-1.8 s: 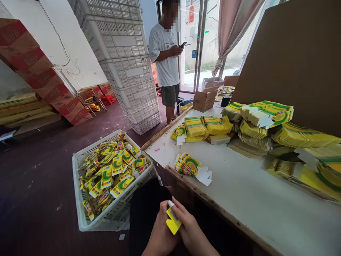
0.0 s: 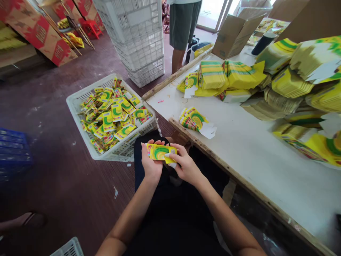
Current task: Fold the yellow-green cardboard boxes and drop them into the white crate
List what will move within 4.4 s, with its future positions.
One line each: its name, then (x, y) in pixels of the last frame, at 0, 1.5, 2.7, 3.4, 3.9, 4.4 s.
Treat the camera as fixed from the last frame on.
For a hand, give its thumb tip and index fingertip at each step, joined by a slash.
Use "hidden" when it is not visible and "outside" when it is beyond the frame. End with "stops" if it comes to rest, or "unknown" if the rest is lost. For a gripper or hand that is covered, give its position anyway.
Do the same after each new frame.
yellow-green cardboard box: (196, 120) (196, 120) (169, 145) (174, 158) (176, 152) (176, 159)
left hand: (142, 140)/(152, 142) (150, 141)/(145, 140) (164, 144)/(169, 144) (154, 158)/(161, 137) unknown
right hand: (171, 161)/(165, 157) (199, 130)/(198, 122) (174, 162)/(170, 150) (178, 154)/(175, 156) (183, 151)/(176, 141) (174, 156)/(168, 145)

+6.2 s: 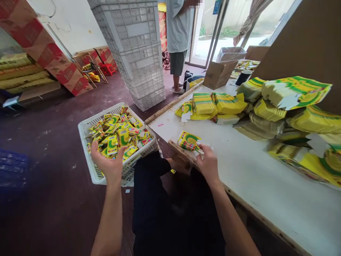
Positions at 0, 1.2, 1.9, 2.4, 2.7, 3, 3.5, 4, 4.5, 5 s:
yellow-green cardboard box: (191, 141) (168, 173) (173, 179) (171, 180) (168, 180) (170, 178) (171, 182) (166, 168) (113, 126) hidden
yellow-green cardboard box: hidden (191, 143) (191, 143) (191, 143) (191, 143) (191, 143) (191, 143) (191, 143) (190, 141) (159, 171)
right hand: (195, 153)/(192, 146) (175, 177)/(180, 178) (177, 175)/(171, 164) (172, 180)/(168, 164) (167, 188)/(164, 169) (174, 181)/(167, 168) (177, 187)/(171, 185) (175, 176)/(176, 158) (197, 150)/(194, 144) (163, 188)/(166, 173)

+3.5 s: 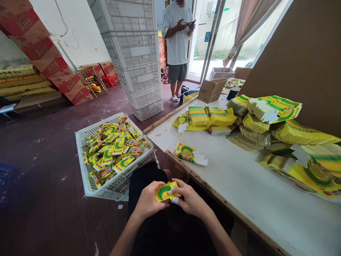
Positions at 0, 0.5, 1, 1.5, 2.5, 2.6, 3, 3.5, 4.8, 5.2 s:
yellow-green cardboard box: (167, 192) (162, 178) (113, 135) hidden hidden hidden hidden hidden hidden hidden
yellow-green cardboard box: (187, 153) (187, 153) (186, 151) (155, 180) (174, 191) (174, 194) (170, 193) (168, 184) (98, 145) (98, 145)
yellow-green cardboard box: hidden hidden hidden (187, 152) (187, 152) (187, 152) (187, 152) (187, 152) (165, 168) (165, 175)
left hand: (167, 202)/(167, 186) (160, 183)/(156, 171) (159, 175)/(154, 166) (151, 173)/(158, 171) (175, 200)/(171, 178) (175, 201)/(172, 181) (172, 203)/(170, 182) (168, 192)/(166, 178) (168, 179)/(165, 162) (168, 181)/(163, 167)
right hand: (173, 198)/(167, 196) (171, 186)/(172, 168) (193, 160)/(190, 153) (159, 198)/(162, 182) (170, 185)/(169, 171) (169, 186)/(165, 176) (168, 194)/(163, 176) (171, 192)/(169, 174) (174, 179)/(178, 164) (169, 184)/(169, 174)

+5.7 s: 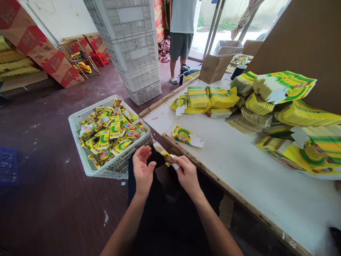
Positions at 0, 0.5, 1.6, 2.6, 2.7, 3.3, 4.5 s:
yellow-green cardboard box: (167, 156) (172, 163) (171, 165) (166, 156) (165, 157) (168, 158) hidden
left hand: (156, 160)/(147, 152) (172, 173)/(169, 153) (169, 173)/(169, 155) (160, 158)/(152, 152) (159, 157)/(154, 154) (165, 160)/(164, 159) (149, 147)/(146, 147)
right hand: (171, 166)/(163, 163) (178, 160)/(179, 145) (173, 164)/(170, 151) (173, 164)/(170, 158) (173, 164)/(170, 158) (173, 164)/(175, 146) (190, 144)/(188, 137)

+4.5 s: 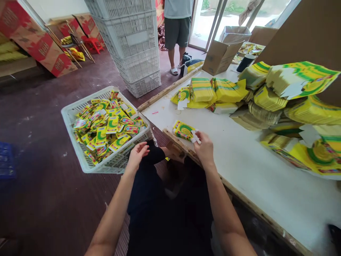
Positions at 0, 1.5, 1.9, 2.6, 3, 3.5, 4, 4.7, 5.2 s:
yellow-green cardboard box: (185, 131) (166, 156) (166, 157) (167, 162) (174, 171) (170, 166) (167, 162) (165, 159) (162, 162)
left hand: (150, 145)/(146, 143) (161, 158)/(161, 151) (162, 155)/(163, 155) (170, 175)/(167, 156) (170, 179)/(175, 162) (170, 175)/(166, 160) (168, 170)/(166, 156) (163, 158)/(158, 157) (162, 159)/(157, 159)
right hand: (193, 141)/(192, 134) (171, 162)/(170, 161) (171, 161)/(169, 163) (174, 165)/(174, 152) (173, 166)/(164, 156) (174, 168)/(170, 155) (175, 167)/(169, 163) (173, 165)/(168, 159) (172, 169)/(168, 164)

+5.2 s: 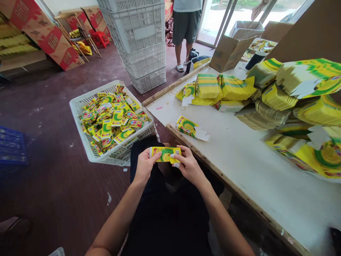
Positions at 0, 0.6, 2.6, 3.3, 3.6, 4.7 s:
yellow-green cardboard box: (165, 154) (148, 130) hidden hidden hidden hidden
yellow-green cardboard box: (189, 127) (189, 127) (190, 128) (191, 127) (198, 123) (168, 153)
left hand: (164, 152)/(160, 152) (141, 130)/(137, 133) unknown
right hand: (173, 162)/(170, 158) (179, 150)/(184, 136) (195, 137)/(193, 129) (196, 138)/(195, 129) (200, 135)/(204, 129) (171, 163)/(171, 160)

